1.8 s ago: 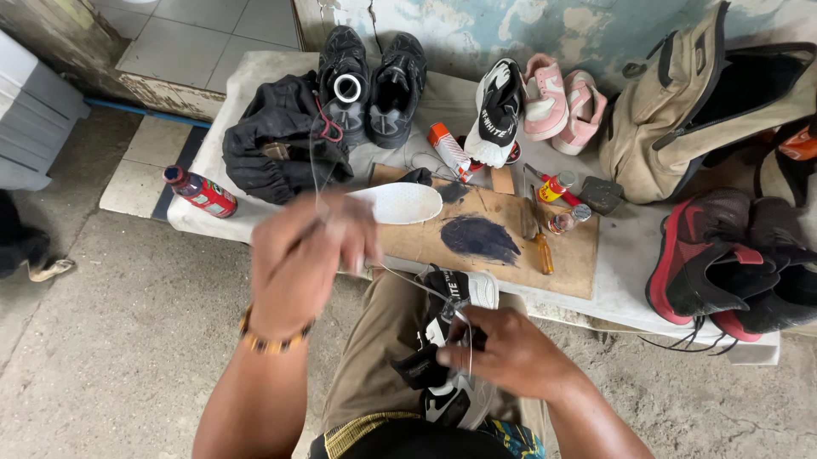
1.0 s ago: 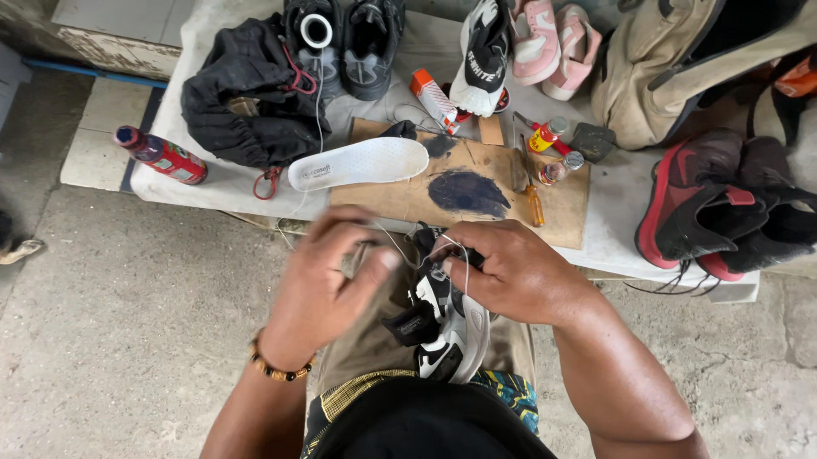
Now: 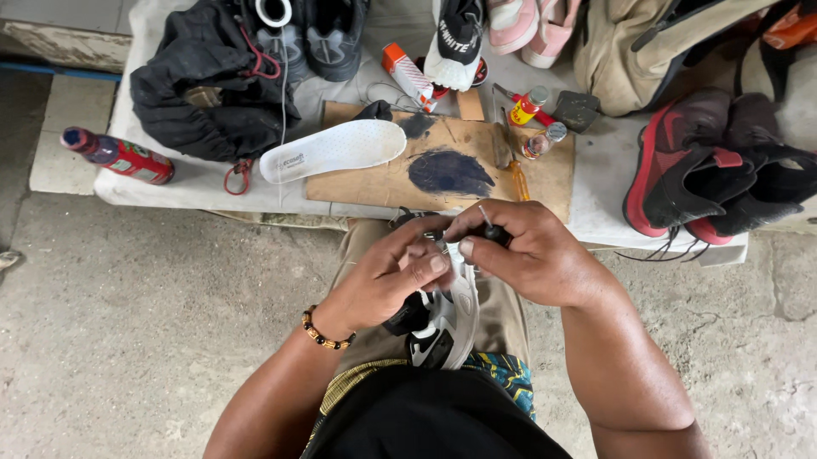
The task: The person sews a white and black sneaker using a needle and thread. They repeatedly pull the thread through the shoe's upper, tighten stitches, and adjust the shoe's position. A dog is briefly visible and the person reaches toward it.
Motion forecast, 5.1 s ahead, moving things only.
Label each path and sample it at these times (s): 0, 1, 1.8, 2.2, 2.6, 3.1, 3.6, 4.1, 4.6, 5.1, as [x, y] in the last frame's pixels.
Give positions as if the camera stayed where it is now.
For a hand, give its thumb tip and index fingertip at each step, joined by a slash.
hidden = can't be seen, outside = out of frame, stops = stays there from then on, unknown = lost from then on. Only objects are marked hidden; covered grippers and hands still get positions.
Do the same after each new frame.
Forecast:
white and black sneaker: [444, 306] [444, 306] [444, 306] [444, 306] [444, 306] [444, 306] [440, 287] [442, 292] [435, 297] [435, 293]
red-handled stitching awl: [494, 233] [524, 213] [529, 210] [527, 224] [543, 232] [513, 245] [504, 261] [496, 276] [485, 288] [494, 269]
white sewing thread: [447, 249] [424, 225] [464, 231] [433, 238] [446, 232] [453, 256] [425, 253] [385, 249] [344, 246] [344, 246]
left hand: [441, 264]/[453, 222] [383, 218]/[388, 201] [441, 246]/[446, 206] [398, 219]/[391, 186] [406, 210]/[411, 189] [447, 259]/[458, 220] [405, 223]/[407, 233] [445, 260]/[423, 247] [418, 263]/[415, 256] [434, 254]/[433, 252]
right hand: [462, 240]/[448, 234] [492, 220]/[484, 209] [494, 207]/[490, 200] [495, 230]/[491, 215] [512, 232]/[510, 219] [481, 250]/[480, 237] [483, 266]/[482, 247] [467, 282]/[475, 250] [457, 286]/[464, 258] [481, 273]/[477, 253]

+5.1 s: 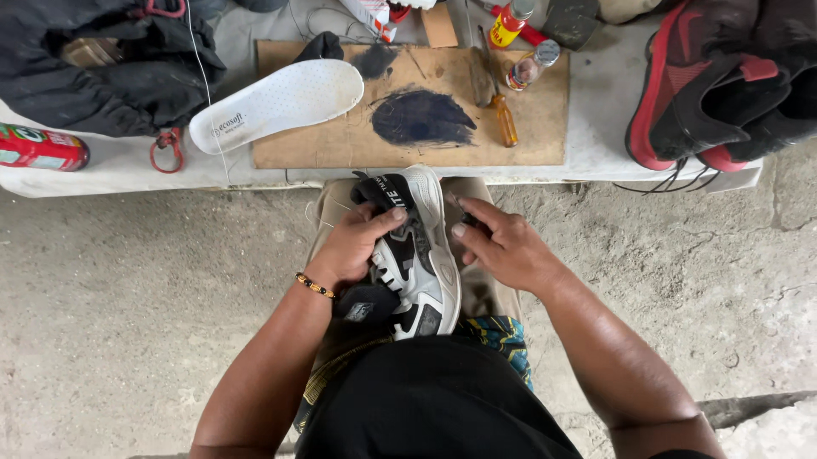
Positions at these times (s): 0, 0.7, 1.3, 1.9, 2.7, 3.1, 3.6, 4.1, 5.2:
red-handled stitching awl: [474, 224] [453, 198] [451, 197] [443, 194] [422, 188] hidden hidden hidden [442, 176]
white sewing thread: [314, 214] [314, 214] [314, 214] [314, 214] [314, 214] [314, 214] [314, 214] [314, 214] [418, 215]
left hand: [407, 212]/[407, 208] [402, 209]/[403, 203] [402, 211]/[404, 202] [401, 210]/[404, 202] [405, 213]/[404, 202] [406, 211]/[403, 201] [409, 209]/[405, 200] [408, 213]/[404, 202] [378, 204]/[384, 197]
right hand: [458, 230]/[455, 207] [437, 200]/[425, 180] [436, 197]/[423, 182] [439, 193]/[428, 190] [421, 185]/[424, 190] [418, 184]/[416, 187] [416, 186]/[413, 188] [411, 191]/[410, 188] [444, 200]/[441, 202]

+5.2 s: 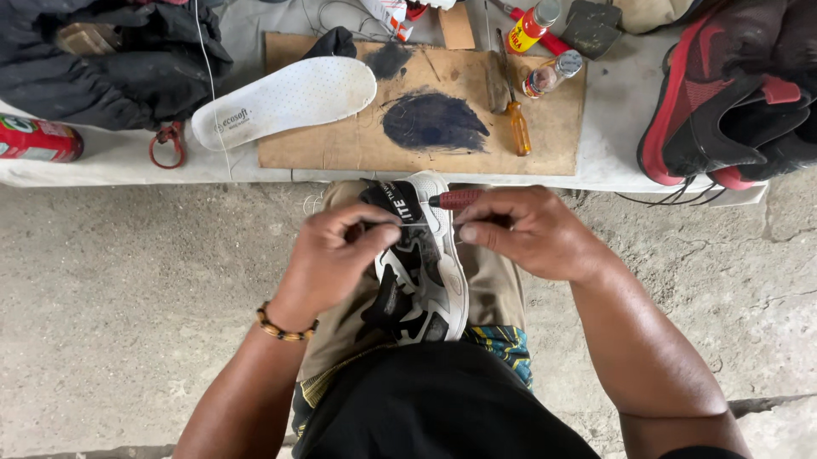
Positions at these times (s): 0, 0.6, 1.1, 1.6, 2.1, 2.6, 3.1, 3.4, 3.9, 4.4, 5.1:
white and black sneaker: [421, 261] [421, 261] [419, 265] [419, 262] [417, 261] [415, 262] [418, 264] [425, 266] [429, 281] [428, 273] [428, 273]
red-handled stitching awl: [457, 200] [457, 200] [433, 205] [435, 203] [461, 186] [614, 159] [475, 199] [468, 202] [527, 197] [512, 218] [510, 217]
white sewing thread: [421, 226] [378, 183] [331, 218] [329, 217] [330, 217] [491, 186] [366, 216] [423, 205] [467, 196] [455, 181] [455, 198]
left hand: [392, 231]/[398, 223] [267, 189]/[280, 187] [387, 224]/[399, 227] [386, 237]/[398, 221] [388, 223]/[397, 222] [375, 242]/[391, 215] [356, 225]/[358, 209] [406, 223]/[411, 205] [464, 214]/[472, 194] [439, 179]/[443, 136] [446, 208]/[452, 170]
right hand: [462, 228]/[458, 230] [488, 173]/[480, 166] [428, 210]/[440, 202] [432, 212]/[443, 196] [423, 217]/[459, 189] [667, 129]/[607, 161] [457, 199]/[453, 173] [456, 211]/[452, 184] [489, 199]/[489, 196] [475, 215]/[476, 207] [471, 214]/[472, 206]

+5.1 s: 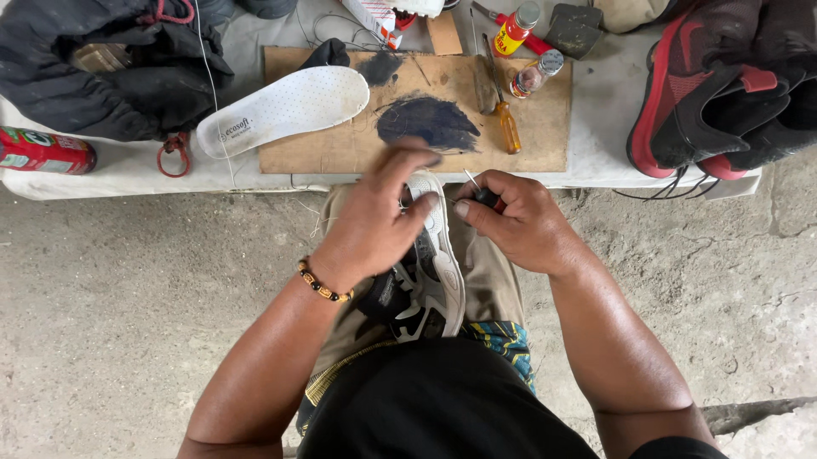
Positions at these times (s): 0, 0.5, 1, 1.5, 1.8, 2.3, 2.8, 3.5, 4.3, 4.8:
red-handled stitching awl: [488, 198] [488, 194] [474, 142] [461, 96] stops
small bottle with yellow and red label: [514, 31] [514, 31] [514, 31] [514, 31] [514, 31] [508, 30] [479, 47] [501, 141] [544, 7] [507, 30]
white sewing thread: [444, 191] [390, 165] [390, 197] [394, 196] [392, 196] [392, 197] [397, 193] [422, 192] [396, 205] [393, 205]
left hand: [432, 197]/[436, 160] [366, 147]/[376, 132] [376, 157]/[384, 147] [382, 154]/[393, 147] [388, 160]/[392, 151] [385, 163]/[390, 155] [416, 157]/[409, 127] [429, 177]/[433, 170] [391, 169]/[391, 175] [392, 167]/[390, 172]
right hand: [458, 203]/[459, 197] [467, 213]/[468, 204] [436, 115]/[441, 78] [534, 106]/[562, 93] [524, 81]/[573, 48] [510, 18]/outside [497, 49]/[513, 22] [459, 147]/[477, 123] [525, 12]/outside [500, 39]/[516, 15]

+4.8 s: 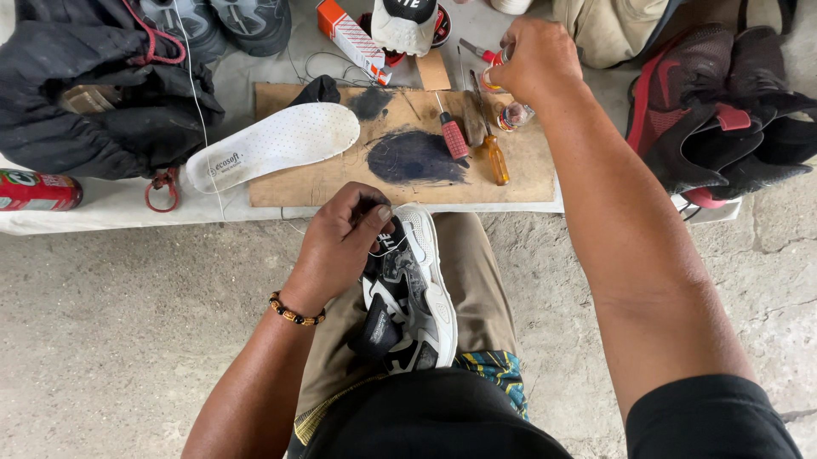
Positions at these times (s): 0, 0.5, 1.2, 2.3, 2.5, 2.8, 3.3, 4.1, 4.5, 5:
orange-handled screwdriver: [493, 152] [493, 152] [498, 230] [488, 266] [483, 268] [480, 269] [450, 285] [466, 316] [470, 315] [477, 310]
white sewing thread: [388, 245] [389, 244] [389, 238] [386, 238] [391, 236] [395, 231] [407, 205] [422, 231] [424, 230] [428, 235]
left hand: [387, 207]/[385, 212] [389, 206]/[384, 207] [379, 177]/[379, 175] [374, 208]/[377, 196] [391, 212]/[390, 190] [391, 210]/[394, 208] [397, 209]/[401, 212] [413, 233]/[417, 242] [413, 239]/[416, 246] [415, 246]/[418, 253]
right hand: [490, 77]/[505, 55] [511, 85]/[522, 95] [507, 239]/[502, 227] [485, 266]/[487, 246] [481, 268]/[484, 250] [476, 269]/[479, 250] [448, 287]/[458, 263] [434, 244]/[424, 223] [433, 236]/[427, 238] [437, 221]/[432, 242]

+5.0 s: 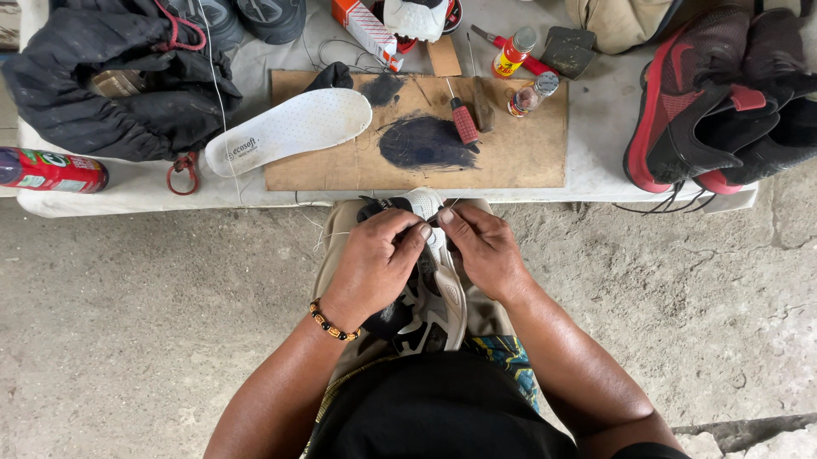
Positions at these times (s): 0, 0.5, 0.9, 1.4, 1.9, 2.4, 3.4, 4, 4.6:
orange-handled screwdriver: [483, 286] [490, 282] [497, 268] [567, 179] [582, 150] [588, 145] stops
white sewing thread: [437, 217] [430, 226] [431, 208] [422, 219] [423, 218] [433, 227] [420, 219] [433, 206] [430, 187]
left hand: [423, 226]/[426, 233] [415, 227]/[420, 233] [406, 222]/[417, 229] [416, 223]/[417, 233] [418, 223]/[419, 227] [424, 222]/[428, 230] [399, 204]/[405, 214] [422, 204]/[430, 207] [427, 198]/[439, 191]
right hand: [445, 203]/[440, 224] [462, 200]/[447, 216] [494, 187]/[471, 196] [571, 111]/[583, 78] [598, 75]/[596, 45] [441, 230]/[436, 230] [432, 223]/[436, 229] [430, 245]/[424, 190] [513, 233]/[494, 219]

